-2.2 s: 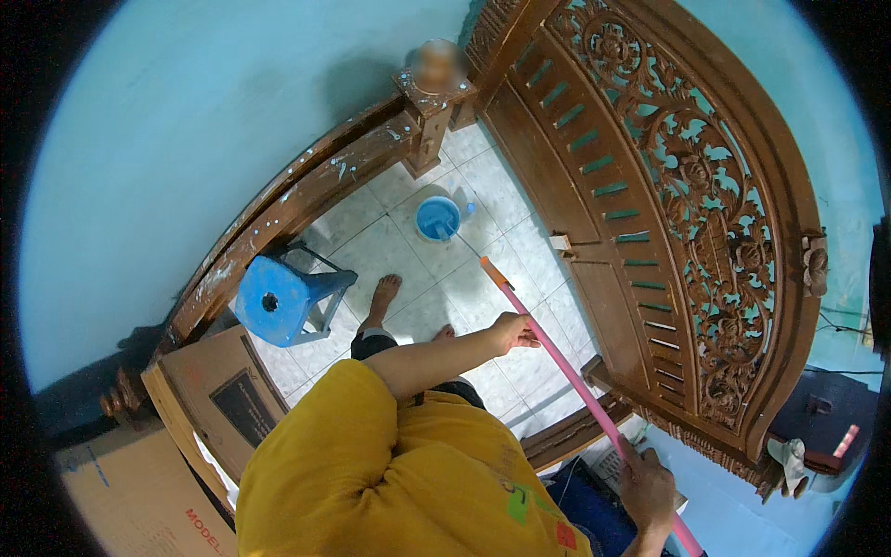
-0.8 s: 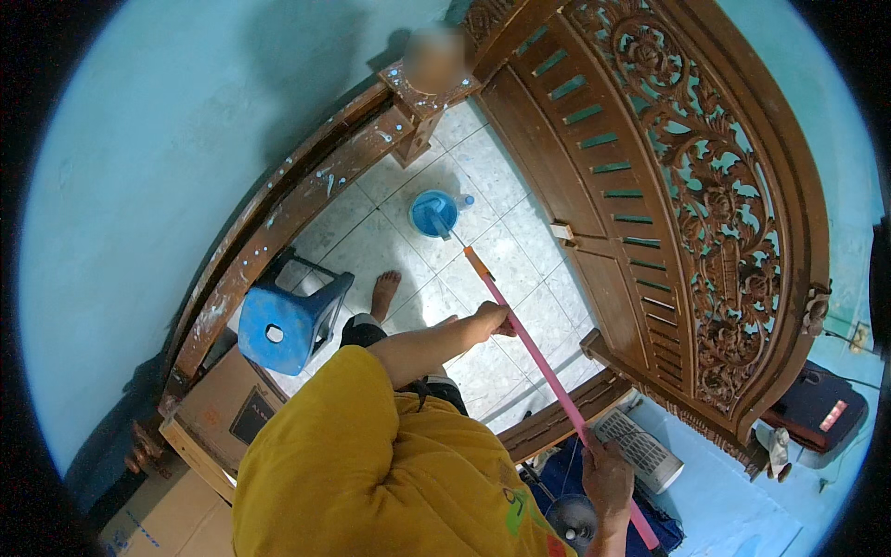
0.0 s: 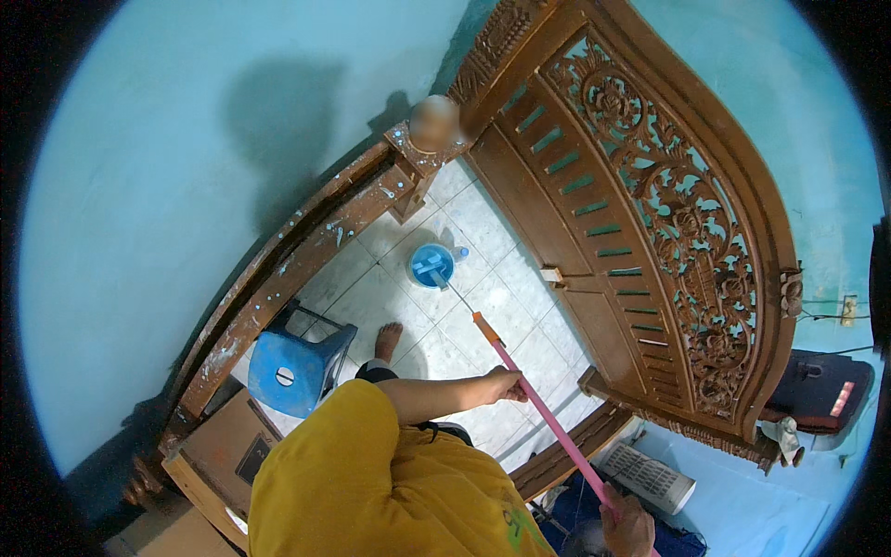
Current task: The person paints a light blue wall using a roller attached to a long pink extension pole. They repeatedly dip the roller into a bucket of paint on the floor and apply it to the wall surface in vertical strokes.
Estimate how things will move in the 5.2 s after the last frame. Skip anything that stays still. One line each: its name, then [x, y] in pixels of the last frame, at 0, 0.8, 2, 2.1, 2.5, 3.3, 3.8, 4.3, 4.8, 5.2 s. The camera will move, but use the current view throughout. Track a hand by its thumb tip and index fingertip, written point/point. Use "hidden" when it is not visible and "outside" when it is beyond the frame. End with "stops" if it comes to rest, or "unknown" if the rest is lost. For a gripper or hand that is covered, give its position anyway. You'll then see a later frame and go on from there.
paint roller on pink extension pole: [532, 394] [545, 482] [338, 406] [331, 392] [270, 349] [301, 280] [313, 250] [298, 285] [308, 246] [295, 285]
left hand: [524, 373]/[526, 386] [554, 467]/[553, 472] [316, 465]/[329, 468] [311, 479]/[329, 485] [271, 480]/[278, 484] [271, 432]/[274, 434] [270, 404]/[273, 407] [256, 470]/[262, 475] [259, 407]/[262, 418] [255, 460]/[261, 468]
right hand: [609, 507]/[611, 489] outside [343, 468]/[354, 444] [334, 448]/[345, 426] [269, 414]/[281, 396] [275, 365]/[281, 353] [282, 332]/[283, 330] [261, 412]/[263, 402] [264, 339]/[272, 328] [255, 398]/[258, 393]

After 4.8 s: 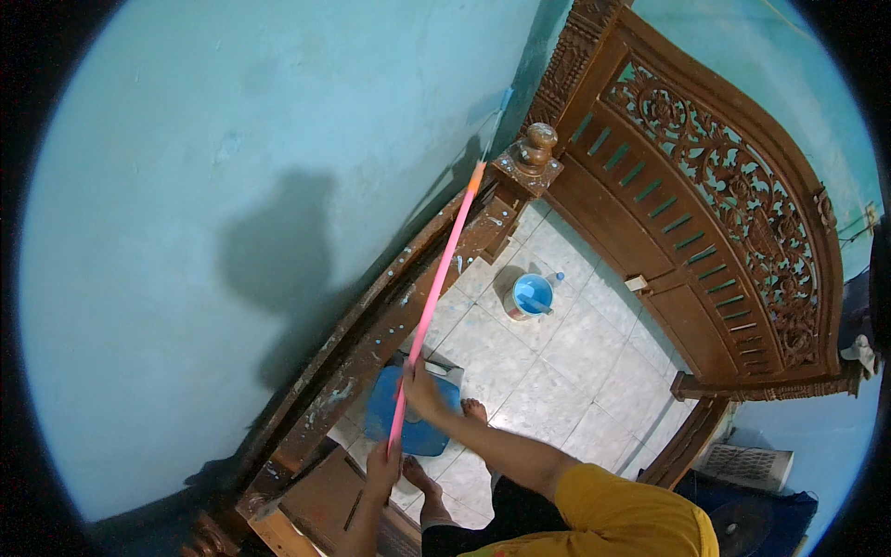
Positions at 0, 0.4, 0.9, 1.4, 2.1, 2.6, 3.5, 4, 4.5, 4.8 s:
paint roller on pink extension pole: [444, 265] [423, 312] [427, 311] [462, 240] [450, 240] [436, 299] [454, 237] [397, 346] [402, 342] [393, 364]
left hand: [394, 444]/[395, 458] [382, 509]/[388, 518] [390, 508]/[396, 518] [416, 377]/[420, 397] [404, 369]/[405, 389] [388, 504]/[392, 513] [399, 411]/[402, 428] outside [373, 540]/[377, 546] outside
right hand: [403, 364]/[406, 356] [386, 437]/[386, 433] [392, 438]/[396, 422] [429, 295]/[429, 299] [421, 292]/[416, 300] [396, 434]/[397, 422] [413, 322]/[414, 315] [360, 499]/[366, 498] [364, 466]/[372, 459] [357, 491]/[362, 486]

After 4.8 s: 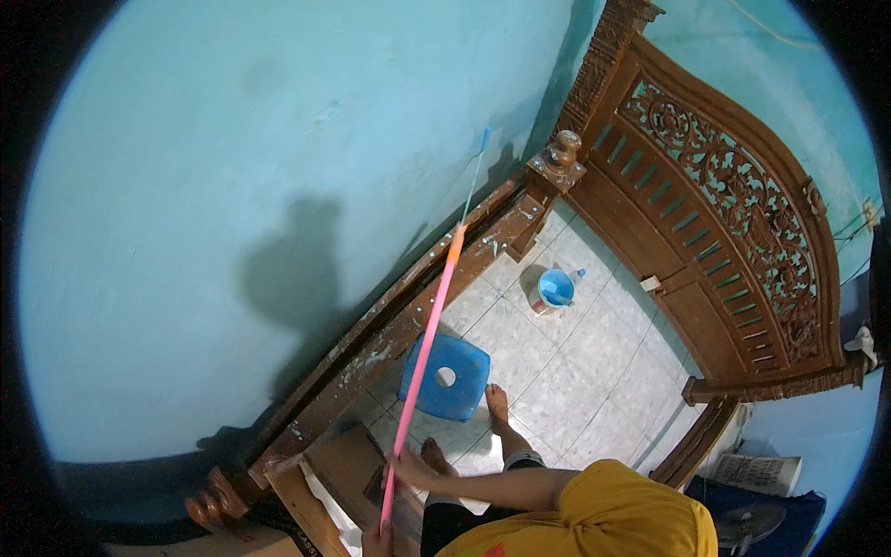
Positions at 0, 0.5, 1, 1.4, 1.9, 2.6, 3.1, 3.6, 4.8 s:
paint roller on pink extension pole: [433, 326] [429, 335] [464, 296] [420, 364] [469, 308] [444, 371] [411, 409] [468, 336] [477, 323]
left hand: [388, 521]/[393, 526] [393, 525]/[397, 530] [426, 456]/[428, 470] [406, 548]/[414, 555] [440, 451]/[443, 467] outside outside [452, 494]/[455, 502] [460, 482]/[460, 490]
right hand: [385, 448]/[390, 446] [388, 459]/[393, 457] [425, 385]/[427, 384] [393, 486]/[396, 472] [437, 374]/[438, 381] [423, 500]/[427, 501] [402, 534]/[407, 530] [441, 424]/[443, 427] [452, 413]/[455, 418]

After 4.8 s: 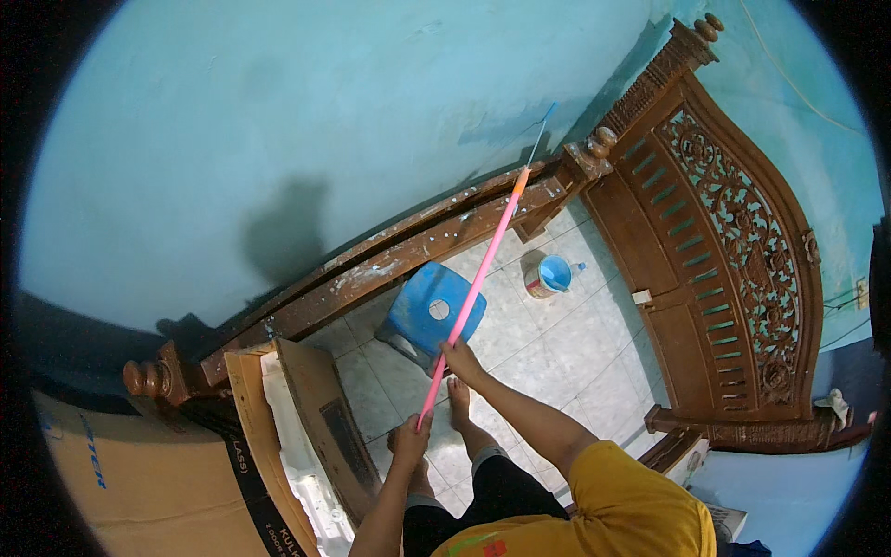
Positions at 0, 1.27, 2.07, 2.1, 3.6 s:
paint roller on pink extension pole: [489, 258] [477, 262] [494, 235] [498, 228] [465, 367]
left hand: [428, 419]/[424, 430] [420, 420]/[416, 435] [429, 383]/[424, 404] [431, 377]/[426, 398] outside
right hand: [439, 342]/[439, 350] [429, 348]/[428, 353] [442, 310]/[442, 319] [446, 303]/[445, 313] [408, 491]/[407, 488]

